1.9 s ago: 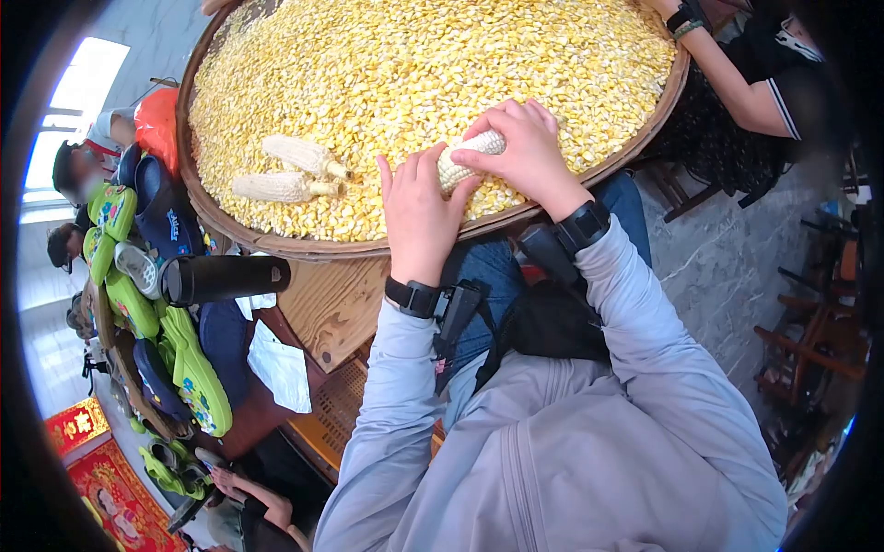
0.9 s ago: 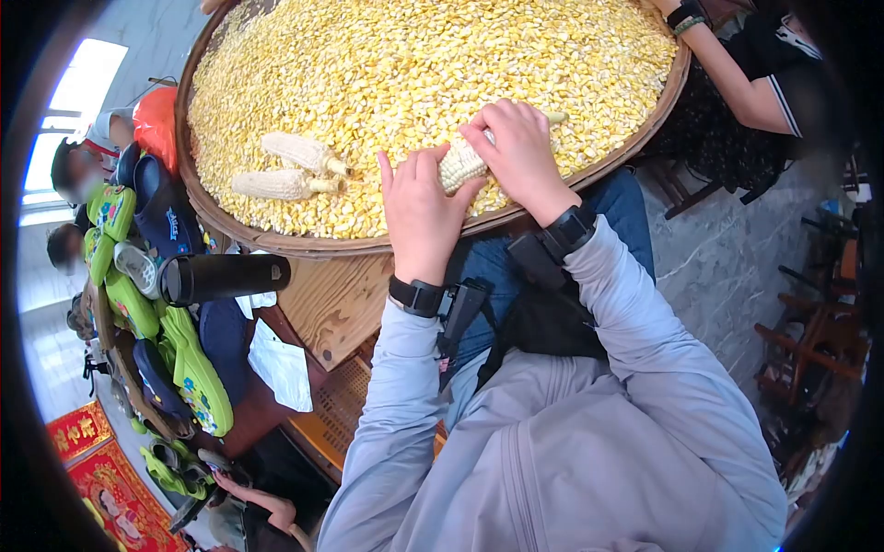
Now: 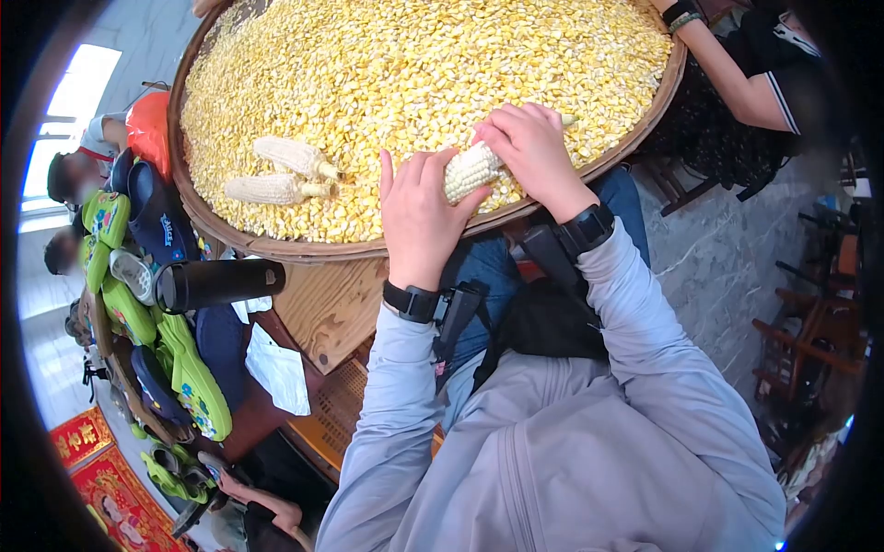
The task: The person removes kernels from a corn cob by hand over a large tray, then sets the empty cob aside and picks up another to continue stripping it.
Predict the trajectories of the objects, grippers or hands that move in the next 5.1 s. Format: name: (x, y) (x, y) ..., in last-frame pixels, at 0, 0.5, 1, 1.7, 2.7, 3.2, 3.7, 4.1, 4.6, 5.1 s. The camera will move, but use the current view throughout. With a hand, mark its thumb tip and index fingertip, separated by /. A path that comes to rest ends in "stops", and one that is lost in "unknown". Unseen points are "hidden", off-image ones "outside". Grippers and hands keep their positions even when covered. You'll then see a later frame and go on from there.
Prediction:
left hand: (482, 190)/(453, 152) (483, 189)/(454, 153) (481, 190)/(455, 152) (480, 190)/(450, 158) (477, 178)/(442, 143) (476, 182)/(441, 148) (477, 187)/(444, 156) (480, 190)/(447, 161) (474, 185)/(442, 157) (469, 181)/(434, 152)
right hand: (474, 136)/(485, 137) (469, 143)/(485, 140) (463, 146)/(487, 145) (465, 145)/(483, 147) (464, 149)/(482, 139) (461, 138)/(483, 141) (459, 150)/(480, 142) (459, 143)/(480, 142) (460, 173)/(475, 150) (477, 136)/(485, 134)

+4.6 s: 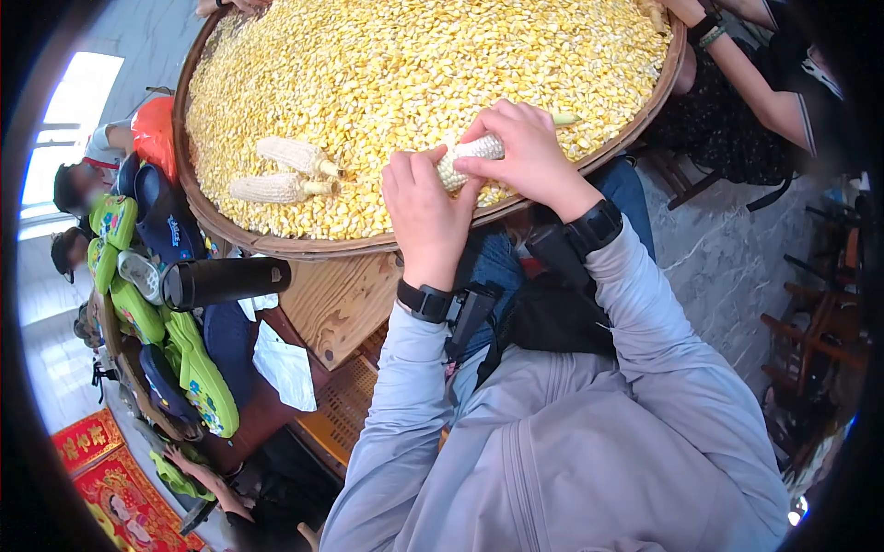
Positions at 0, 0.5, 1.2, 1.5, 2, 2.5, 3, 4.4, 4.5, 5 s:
right hand: (458, 167)/(473, 144) (473, 130)/(482, 128) (454, 138)/(472, 132) (451, 132)/(472, 129) (452, 136)/(469, 133) (460, 132)/(473, 129) (477, 127)/(478, 123) (463, 146)/(480, 137) (459, 161)/(477, 141) (468, 130)/(478, 134)

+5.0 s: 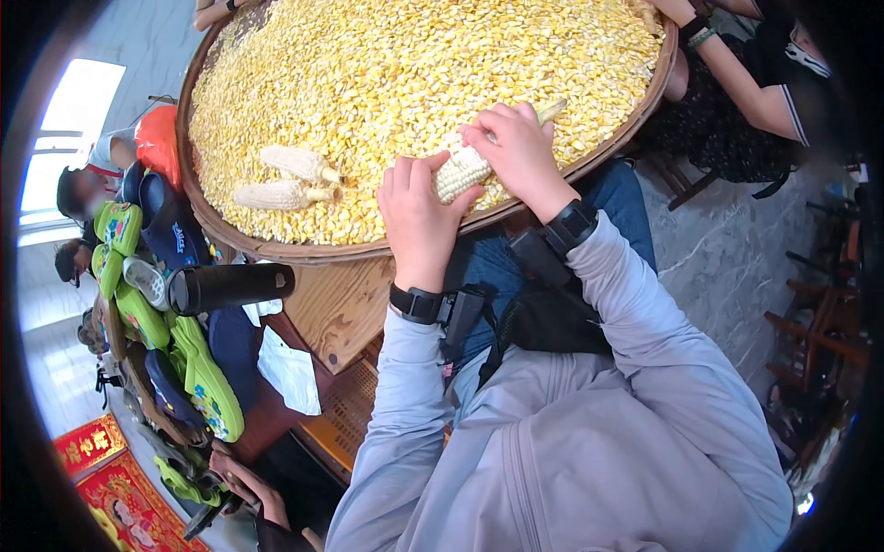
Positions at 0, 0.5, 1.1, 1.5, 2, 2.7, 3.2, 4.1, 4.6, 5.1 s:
left hand: (474, 192)/(443, 157) (471, 183)/(451, 146) (470, 181)/(438, 150) (471, 182)/(438, 151) (469, 181)/(437, 153) (473, 183)/(439, 155) (462, 177)/(441, 139) (478, 184)/(444, 152) stops
right hand: (464, 135)/(474, 139) (470, 147)/(473, 140) (474, 140)/(473, 137) (468, 154)/(473, 142) (459, 160)/(475, 142) (462, 147)/(478, 140) (473, 122)/(474, 117) (468, 143)/(472, 134) (465, 141)/(471, 140) (453, 157)/(476, 150)

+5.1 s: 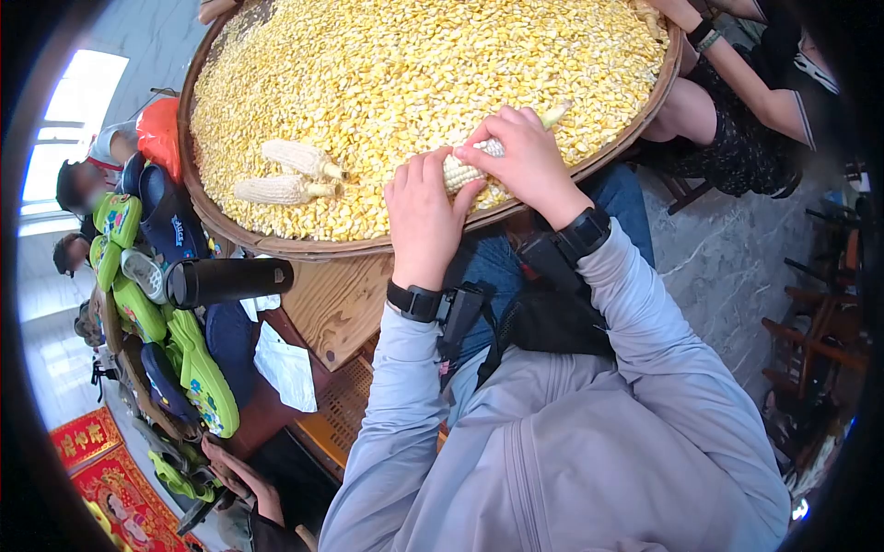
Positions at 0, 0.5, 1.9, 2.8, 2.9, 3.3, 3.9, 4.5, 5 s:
left hand: (479, 183)/(446, 150) (477, 182)/(447, 151) (475, 187)/(446, 157) (461, 175)/(447, 151) (445, 171)/(444, 152) stops

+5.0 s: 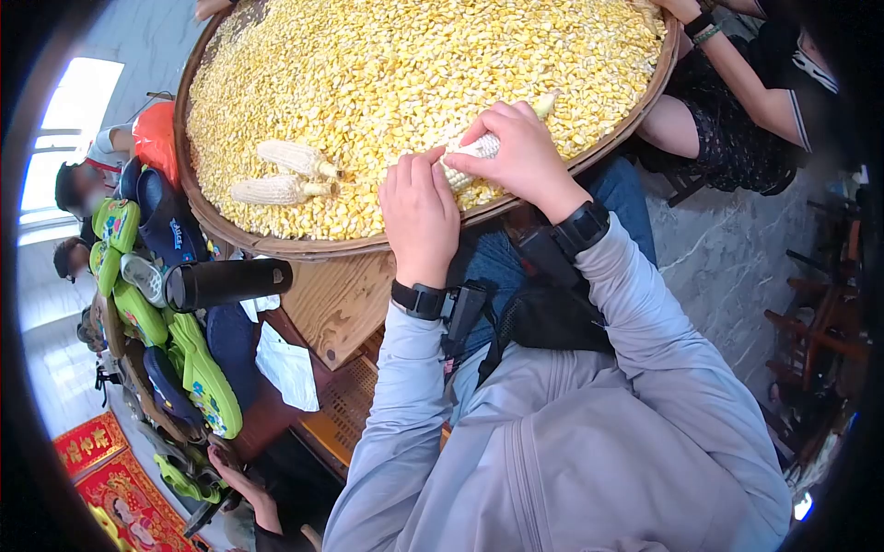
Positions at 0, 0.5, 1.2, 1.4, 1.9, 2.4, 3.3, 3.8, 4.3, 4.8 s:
left hand: (436, 165)/(439, 154) (448, 162)/(435, 159) (458, 164)/(441, 162) (444, 157)/(433, 166) (443, 154)/(432, 160) (476, 169)/(439, 164) (468, 161)/(436, 161) (464, 163)/(437, 169) (447, 151)/(431, 169) (427, 157)/(424, 151)
right hand: (452, 156)/(475, 148) (454, 135)/(474, 144) (454, 132)/(474, 141) (453, 135)/(473, 144) (456, 133)/(472, 142) (458, 127)/(468, 136) (451, 127)/(467, 140) (454, 126)/(469, 138) stops

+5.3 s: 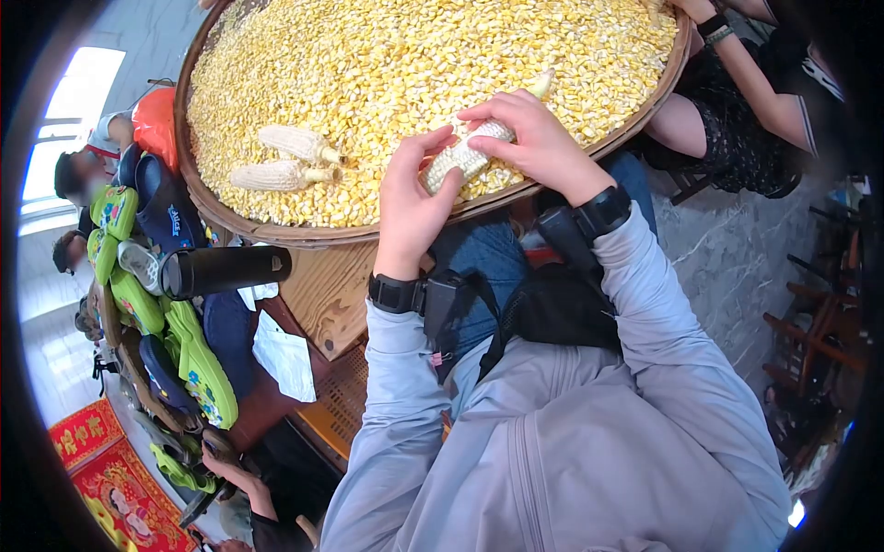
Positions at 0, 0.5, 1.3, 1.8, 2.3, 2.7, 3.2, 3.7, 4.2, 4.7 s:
left hand: (453, 168)/(446, 129) (463, 153)/(450, 144) (462, 162)/(449, 143) (454, 160)/(444, 147) (466, 167)/(446, 150) (467, 170)/(448, 149) (458, 148)/(446, 151) (466, 165)/(452, 140) (435, 144)/(437, 139) (437, 149)/(439, 140)
right hand: (472, 145)/(464, 122) (475, 149)/(468, 133) (470, 133)/(475, 129) (465, 133)/(482, 132) (462, 138)/(479, 136) (463, 136)/(481, 136) (462, 140)/(481, 137) (464, 139)/(482, 136) (472, 180)/(469, 166) (470, 173)/(476, 162)

